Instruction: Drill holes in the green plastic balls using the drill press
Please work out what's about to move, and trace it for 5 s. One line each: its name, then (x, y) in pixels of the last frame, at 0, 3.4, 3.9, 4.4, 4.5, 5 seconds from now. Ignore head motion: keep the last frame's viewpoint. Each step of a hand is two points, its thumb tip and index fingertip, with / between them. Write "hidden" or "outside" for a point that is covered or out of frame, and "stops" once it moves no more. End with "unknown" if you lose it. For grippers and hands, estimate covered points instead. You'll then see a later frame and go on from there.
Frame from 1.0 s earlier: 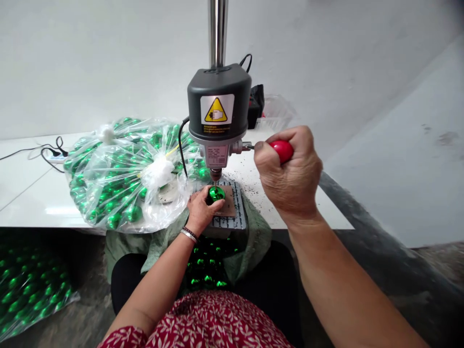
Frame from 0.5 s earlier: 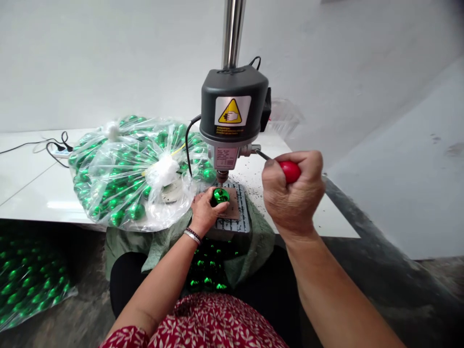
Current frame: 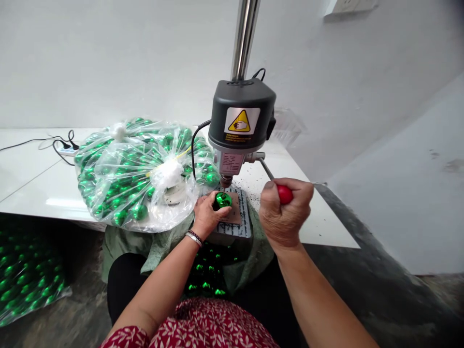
drill press lever with red knob: (283, 193) (293, 109) stops
green woven sack of balls: (209, 259) (210, 260) (208, 258) (207, 258) (208, 258) (189, 256)
left hand: (227, 207)/(221, 196) (190, 290)/(190, 259) (178, 262)/(179, 249) (184, 247)/(186, 238) (187, 270)/(194, 254) (147, 190)/(131, 178)
right hand: (267, 185)/(272, 185) (248, 262)/(249, 260) unknown

